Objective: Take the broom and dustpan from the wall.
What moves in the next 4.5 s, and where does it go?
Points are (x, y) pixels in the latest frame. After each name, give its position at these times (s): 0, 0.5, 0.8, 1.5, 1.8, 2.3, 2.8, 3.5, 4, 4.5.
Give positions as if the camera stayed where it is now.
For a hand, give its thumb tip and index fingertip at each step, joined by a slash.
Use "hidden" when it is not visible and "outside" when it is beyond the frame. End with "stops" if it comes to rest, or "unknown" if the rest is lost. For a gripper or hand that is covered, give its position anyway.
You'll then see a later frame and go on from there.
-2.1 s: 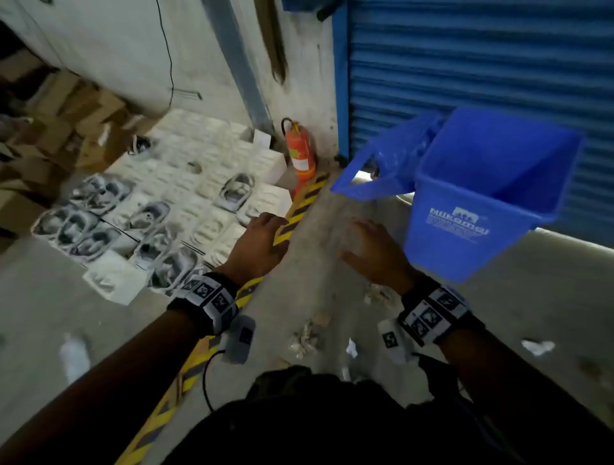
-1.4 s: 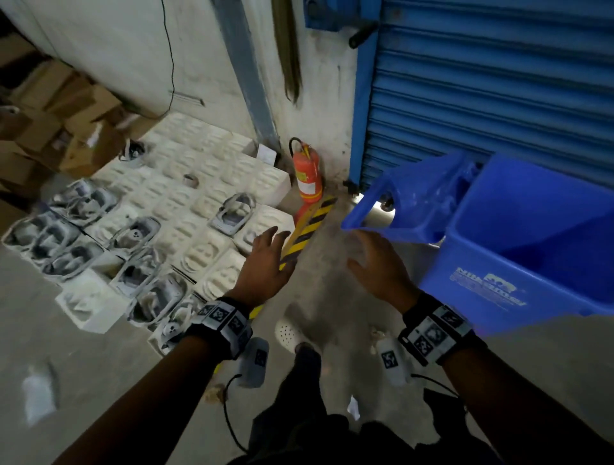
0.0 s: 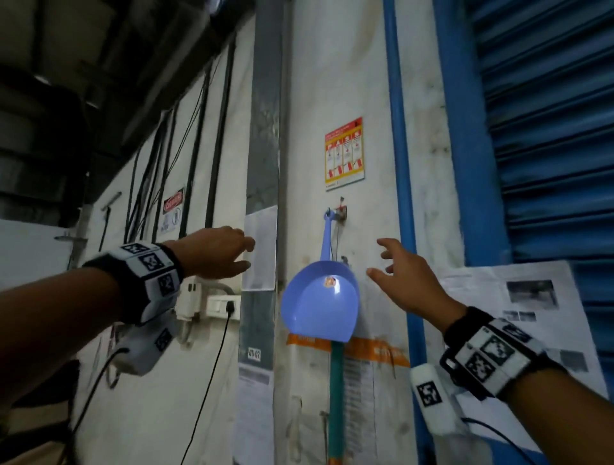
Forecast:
blue plastic dustpan: (321, 299) (321, 299) (329, 298) (290, 319) (281, 317) (276, 306) (260, 306) (189, 431) outside hidden
grass broom with teal handle: (336, 422) (336, 422) (336, 422) (308, 343) (309, 337) (294, 294) (263, 297) (288, 456) outside hidden
left hand: (251, 263)/(254, 247) (321, 252)/(306, 262) (329, 253)/(320, 259) (294, 272)/(280, 274) (288, 268)/(275, 270) (282, 260)/(268, 263) (267, 256)/(252, 259) (202, 349)/(186, 351) outside unknown
right hand: (366, 268)/(378, 238) (354, 247)/(353, 239) (365, 255)/(357, 244) (323, 305)/(336, 305) (328, 301)/(338, 300) (325, 218)/(338, 222) (293, 210)/(304, 220) (291, 292)/(297, 288) outside/(241, 440) unknown

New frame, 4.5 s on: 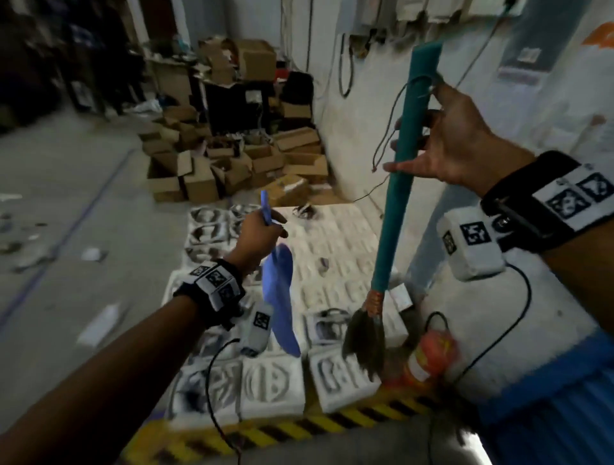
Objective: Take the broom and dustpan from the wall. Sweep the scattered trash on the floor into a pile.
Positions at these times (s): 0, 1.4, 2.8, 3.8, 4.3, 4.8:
blue plastic dustpan: (278, 288) outside outside hidden hidden hidden
grass broom with teal handle: (387, 249) outside outside outside hidden outside
left hand: (276, 232)/(284, 228) outside unknown
right hand: (429, 77)/(396, 116) outside outside outside unknown

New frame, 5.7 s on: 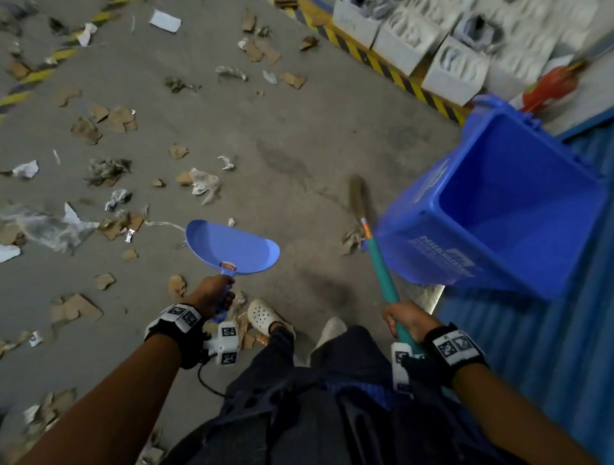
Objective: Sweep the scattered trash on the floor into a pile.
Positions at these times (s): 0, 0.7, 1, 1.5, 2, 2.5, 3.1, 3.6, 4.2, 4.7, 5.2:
blue plastic dustpan: (232, 249) (197, 280) (177, 237) (150, 193) (195, 81) (211, 1) outside outside outside outside outside
grass broom with teal handle: (373, 249) (259, 245) (296, 190) (249, 161) (283, 65) outside outside outside outside outside outside
left hand: (232, 281)/(229, 286) (203, 307)/(199, 318) (184, 275)/(182, 279) (162, 229)/(161, 226) (203, 121)/(205, 117) (221, 40)/(221, 32) (175, 11)/(173, 2) outside outside outside outside
right hand: (386, 315)/(392, 322) (342, 325)/(340, 320) (344, 263)/(344, 261) (289, 201)/(292, 198) (341, 116)/(343, 114) (358, 37)/(358, 25) outside outside outside outside outside

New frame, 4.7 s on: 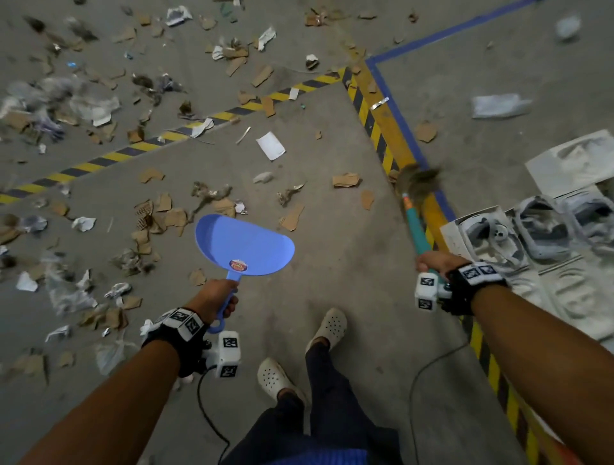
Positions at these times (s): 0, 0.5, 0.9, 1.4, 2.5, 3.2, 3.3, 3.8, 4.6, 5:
blue plastic dustpan: (244, 248) (208, 278) (209, 280) (157, 327) (174, 226) (259, 136) (292, 117) (369, 72) (368, 22) outside
grass broom with teal handle: (414, 222) (281, 257) (379, 233) (231, 311) (309, 183) (370, 124) (419, 114) (507, 98) (481, 39) outside
left hand: (235, 287)/(235, 293) (205, 319)/(205, 323) (212, 331)/(210, 333) (167, 368)/(162, 376) (186, 266)/(185, 268) (261, 177)/(261, 174) (287, 158)/(287, 155) (354, 108)/(358, 102) (366, 50)/(367, 53) (431, 25)/(439, 19)
right hand: (416, 267)/(423, 267) (349, 331)/(349, 331) (391, 309)/(392, 310) (290, 365)/(291, 369) (337, 228)/(336, 227) (418, 201)/(421, 202) (448, 203)/(449, 205) (502, 157)/(507, 154) (516, 116)/(521, 111) outside

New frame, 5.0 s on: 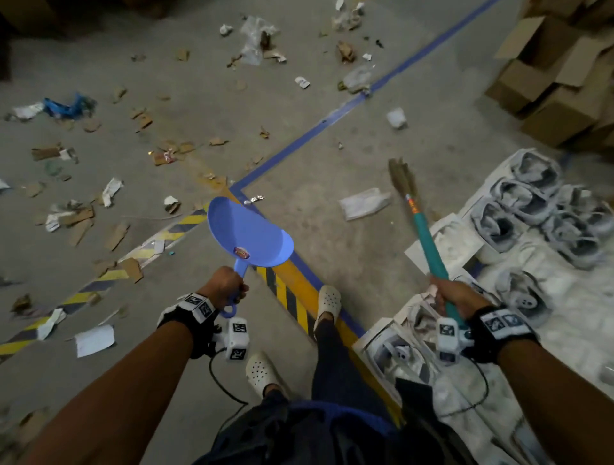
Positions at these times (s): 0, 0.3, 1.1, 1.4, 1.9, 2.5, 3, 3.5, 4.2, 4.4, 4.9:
blue plastic dustpan: (248, 237) (250, 229) (173, 251) (132, 252) (57, 313) (157, 189) (325, 115) (365, 118) (378, 79) (371, 61) (364, 34)
grass broom with teal handle: (421, 225) (368, 224) (302, 170) (285, 172) (119, 278) (269, 156) (452, 155) (413, 153) (461, 129) (431, 97) (467, 24)
long whitish plastic packet: (365, 203) (338, 195) (121, 329) (121, 329) (121, 329) (121, 329) hidden hidden hidden hidden hidden
left hand: (237, 284)/(241, 283) (245, 275)/(249, 272) (188, 292)/(189, 287) (144, 292)/(142, 288) (77, 353)/(75, 351) (165, 228)/(163, 225) (313, 150)/(316, 146) (348, 144)/(352, 141) (366, 103)/(368, 101) (364, 83)/(366, 81) (359, 57)/(361, 55)
right hand: (431, 279)/(439, 296) (382, 257)/(387, 269) (347, 219)/(359, 223) (302, 204)/(305, 208) (201, 283)/(209, 281) (318, 228)/(320, 230) (444, 219)/(447, 216) (423, 208)/(429, 205) (466, 172)/(470, 168) (465, 141)/(468, 140) (482, 69)/(486, 60)

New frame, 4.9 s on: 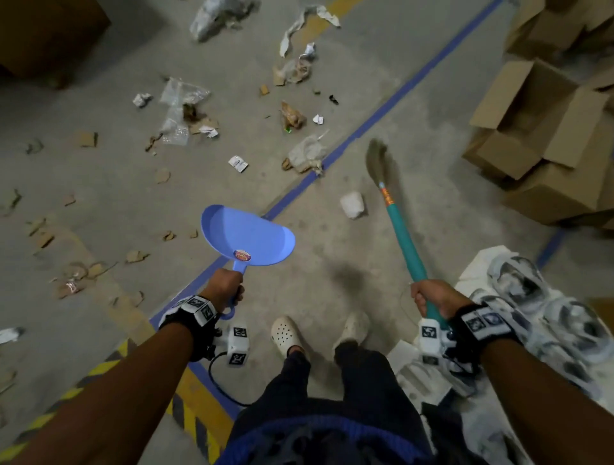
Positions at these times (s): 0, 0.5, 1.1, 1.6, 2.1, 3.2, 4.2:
blue plastic dustpan: (248, 238) (238, 259) (300, 177) (277, 173) (299, 83) (318, 34) outside
grass broom with teal handle: (396, 219) (301, 238) (441, 106) (332, 138) (393, 15) outside outside
crumpled clear plastic wrapper: (307, 153) (307, 153) (307, 153) (238, 169) (204, 208) (204, 208) hidden
long twisted white paper strip: (305, 16) (305, 16) (305, 16) (305, 16) (305, 16) (305, 16) outside
left hand: (241, 276)/(240, 282) (242, 292)/(247, 298) (304, 212)/(308, 212) (282, 200)/(286, 199) (307, 117)/(312, 114) (330, 63)/(336, 57) outside
right hand: (418, 297)/(420, 294) (389, 280)/(392, 280) (465, 163)/(467, 157) (406, 154)/(409, 149) (446, 66)/(448, 59) (438, 21)/(443, 13) outside

